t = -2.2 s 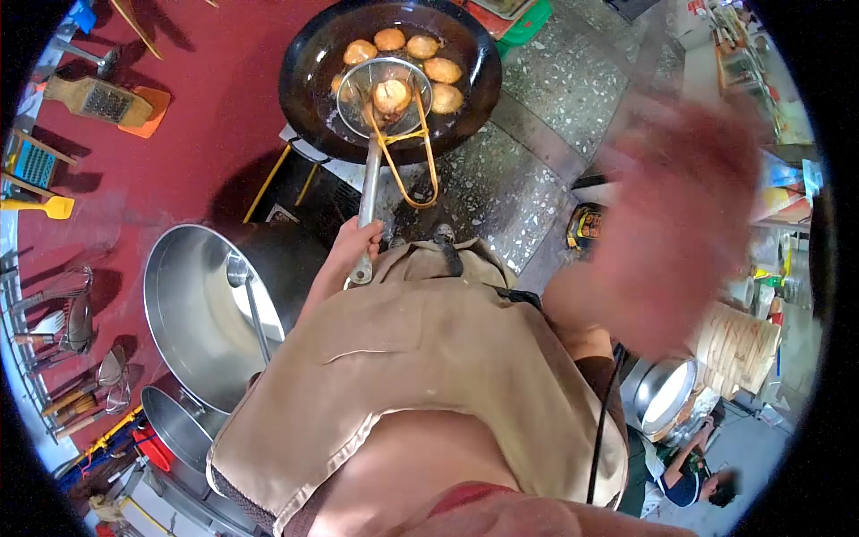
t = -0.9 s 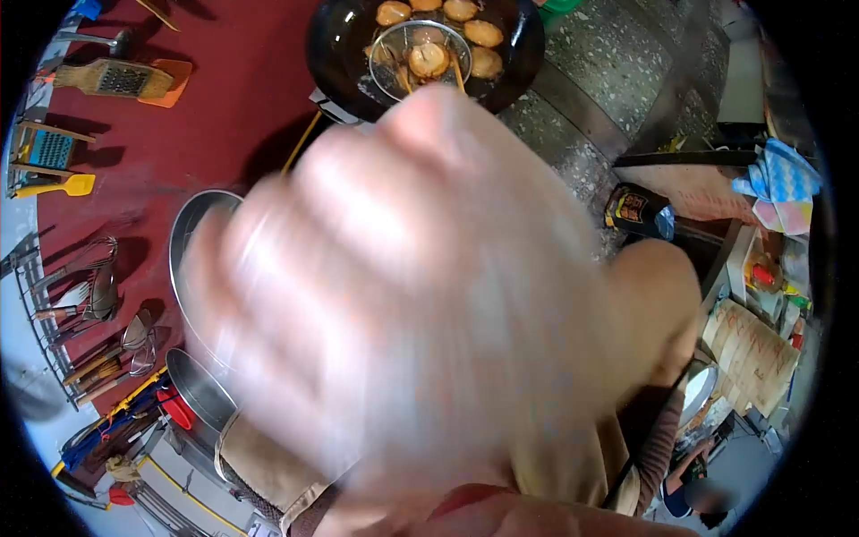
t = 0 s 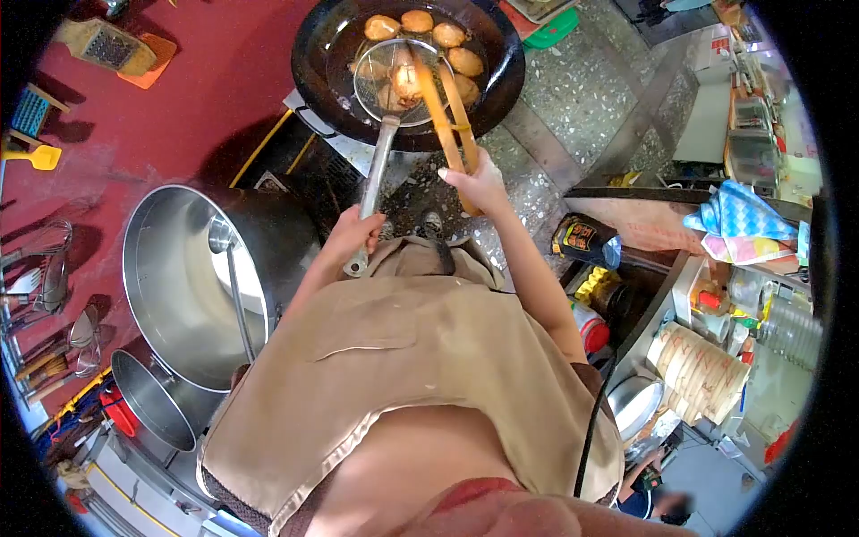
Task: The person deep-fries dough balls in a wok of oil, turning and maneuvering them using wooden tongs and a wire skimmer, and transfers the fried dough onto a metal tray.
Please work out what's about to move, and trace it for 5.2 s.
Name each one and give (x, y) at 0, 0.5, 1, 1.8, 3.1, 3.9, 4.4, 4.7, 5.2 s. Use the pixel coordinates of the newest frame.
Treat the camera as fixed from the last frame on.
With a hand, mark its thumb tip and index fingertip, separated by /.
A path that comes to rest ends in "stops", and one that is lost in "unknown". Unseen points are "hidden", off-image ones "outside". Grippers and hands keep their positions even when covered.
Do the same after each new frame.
wire skimmer with metal handle: (395, 106) (395, 106) (396, 106) (395, 104) (397, 91) (401, 30) (395, 24) stops
wooden tongs: (447, 125) (441, 123) (442, 127) (455, 131) (460, 105) outside outside outside outside
fried dough ball with pale patch: (408, 81) (413, 81) (415, 81) (409, 81) (431, 52) outside outside outside outside
left hand: (382, 216)/(373, 224) (382, 216)/(374, 223) (384, 217)/(375, 223) (383, 218)/(375, 223) (364, 209)/(358, 212) (462, 130)/(458, 132) (468, 113)/(466, 117) (473, 105)/(471, 108) (476, 98)/(473, 105)
right hand: (444, 174)/(474, 152) (448, 172)/(480, 142) (459, 171)/(480, 142) (451, 173)/(470, 155) (459, 142)/(458, 142) outside/(559, 7) outside/(564, 4) outside outside/(540, 13)

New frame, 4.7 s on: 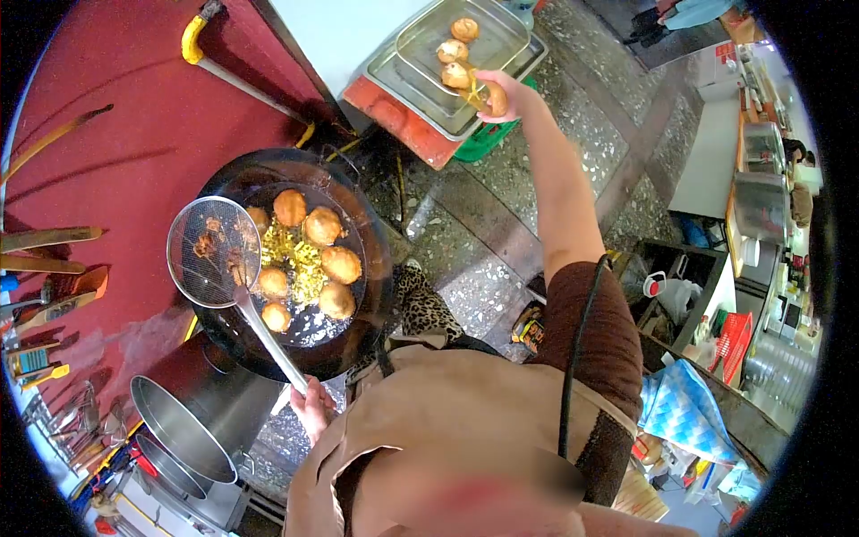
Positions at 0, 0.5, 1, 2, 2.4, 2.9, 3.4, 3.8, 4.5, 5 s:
wire skimmer with metal handle: (232, 278) (240, 271) (246, 268) (257, 349) (266, 362) (274, 346) (273, 337) (269, 343) stops
wooden tongs: (476, 94) (468, 103) (463, 90) (308, 364) (330, 412) (320, 383) (316, 380) (327, 384) (322, 377) (334, 376)
fried dough ball with pale patch: (456, 75) (457, 59) (458, 59) (271, 299) (279, 327) (288, 312) (286, 304) (283, 309) stops
left hand: (313, 381)/(312, 383) (317, 373)/(316, 377) (319, 373)/(317, 376) (278, 427)/(278, 427) (280, 422)/(277, 422) (286, 417)/(282, 410) stops
right hand: (476, 68)/(480, 97) (461, 107)/(462, 122) (455, 92)/(458, 106) (324, 393)/(327, 380) (340, 442)/(346, 425) (341, 412)/(355, 395) (331, 412)/(350, 393) (338, 421)/(362, 397) (330, 408)/(358, 390) (345, 400)/(366, 391)

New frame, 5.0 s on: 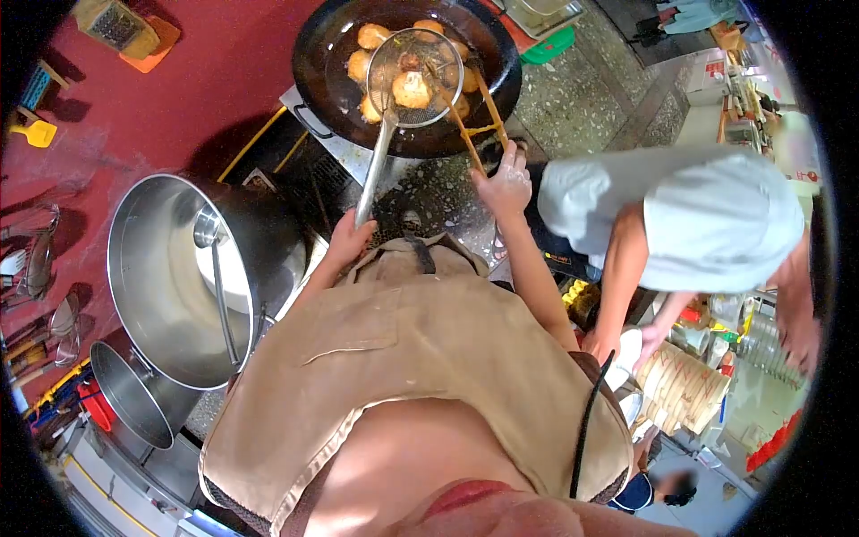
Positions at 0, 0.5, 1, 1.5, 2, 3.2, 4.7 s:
fried dough ball with pale patch: (412, 90) (412, 92) (413, 90) (413, 90) (415, 91) (417, 101) (422, 107)
right hand: (475, 172)/(514, 143) (487, 181)/(512, 143) (492, 172)/(517, 137) (494, 169)/(523, 138) (504, 176)/(518, 145) (511, 186)/(522, 156) (509, 186)/(517, 152)

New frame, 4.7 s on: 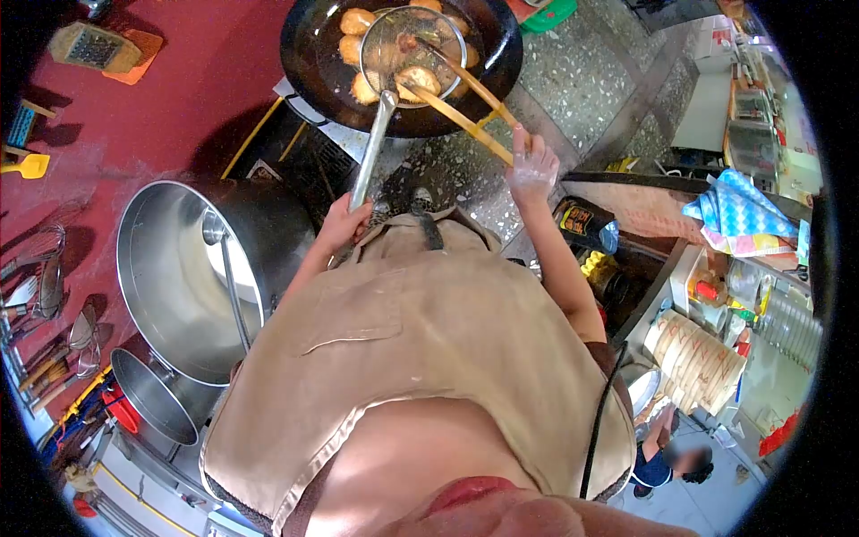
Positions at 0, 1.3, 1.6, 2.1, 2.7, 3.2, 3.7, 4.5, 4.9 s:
wire skimmer with metal handle: (397, 86) (397, 85) (394, 83) (393, 83) (344, 66) (362, 76) stops
wooden tongs: (476, 117) (505, 129) (486, 143) (452, 133) (476, 125) (458, 115) (456, 116) (452, 118) (448, 119)
left hand: (371, 206)/(369, 204) (371, 206)/(369, 204) (372, 203)/(370, 202) (371, 204)/(369, 203) (348, 187)/(344, 185) (355, 192)/(351, 191) (352, 183)/(348, 181) stops
right hand: (515, 161)/(522, 126) (531, 179)/(551, 145) (503, 195)/(495, 182) (464, 177)/(460, 159) (506, 167)/(512, 129) (485, 148)/(498, 116) (475, 148)/(490, 122) (473, 151)/(485, 125) (471, 153)/(484, 128)

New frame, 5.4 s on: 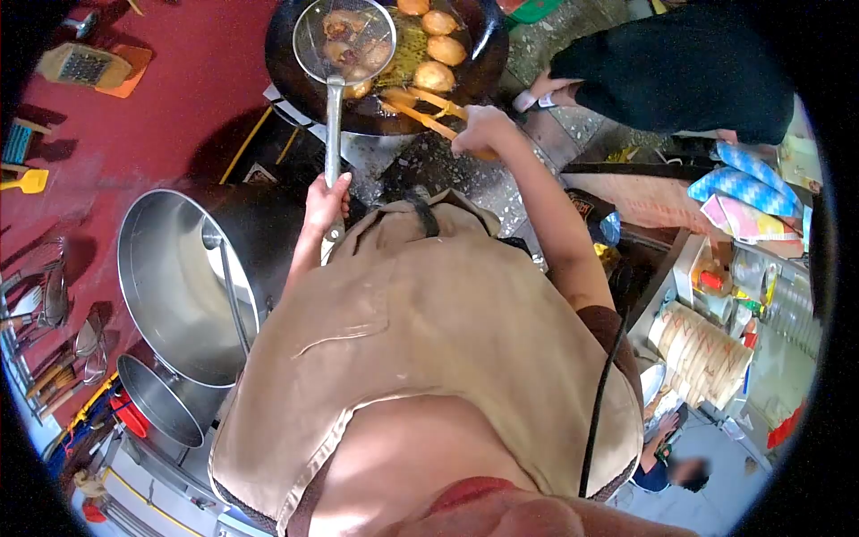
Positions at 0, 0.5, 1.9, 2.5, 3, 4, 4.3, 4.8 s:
wire skimmer with metal handle: (338, 67) (341, 67) (348, 68) (360, 73) stops
wooden tongs: (438, 114) (436, 117) (436, 116) (436, 116) (436, 116) (471, 94) (472, 50) (470, 53)
left hand: (349, 175)/(343, 185) (346, 176)/(339, 184) (346, 173)/(336, 182) (337, 176)/(326, 183) (325, 172)/(311, 179) stops
right hand: (457, 151)/(470, 121) (460, 151)/(474, 123) (459, 151)/(472, 126) (457, 152)/(472, 123) (460, 151)/(473, 123) (502, 128)/(507, 111) (483, 84)/(487, 79) (478, 86)/(477, 81)

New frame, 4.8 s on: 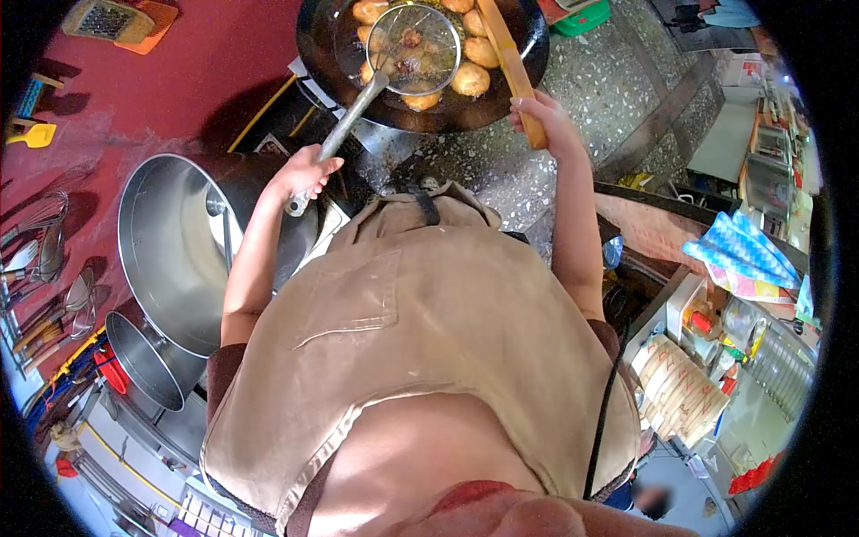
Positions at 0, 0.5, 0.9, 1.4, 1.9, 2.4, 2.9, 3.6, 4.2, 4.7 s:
wire skimmer with metal handle: (391, 70) (392, 71) (393, 72) (388, 64) (291, 27) (302, 25) (303, 18) (303, 26) stops
wooden tongs: (511, 64) (499, 125) (484, 131) (463, 121) (462, 116) (463, 116) (459, 116) (464, 117) (468, 83) (406, 85)
left hand: (343, 161)/(327, 165) (347, 160)/(327, 167) (347, 159)/(329, 167) (357, 167)/(344, 172) (315, 140)/(310, 149) (315, 133)/(308, 144) (290, 107)/(294, 126) (273, 112)/(282, 146) (276, 113)/(286, 147) (278, 112)/(289, 145)
right hand: (514, 100)/(513, 93) (526, 164)/(529, 137) (508, 169)/(525, 141) (483, 157)/(501, 135) (481, 149)/(497, 125) (487, 152)/(502, 120) (480, 151)/(495, 126) (491, 153)/(503, 123) (485, 109)/(475, 116) (422, 73)/(394, 105)

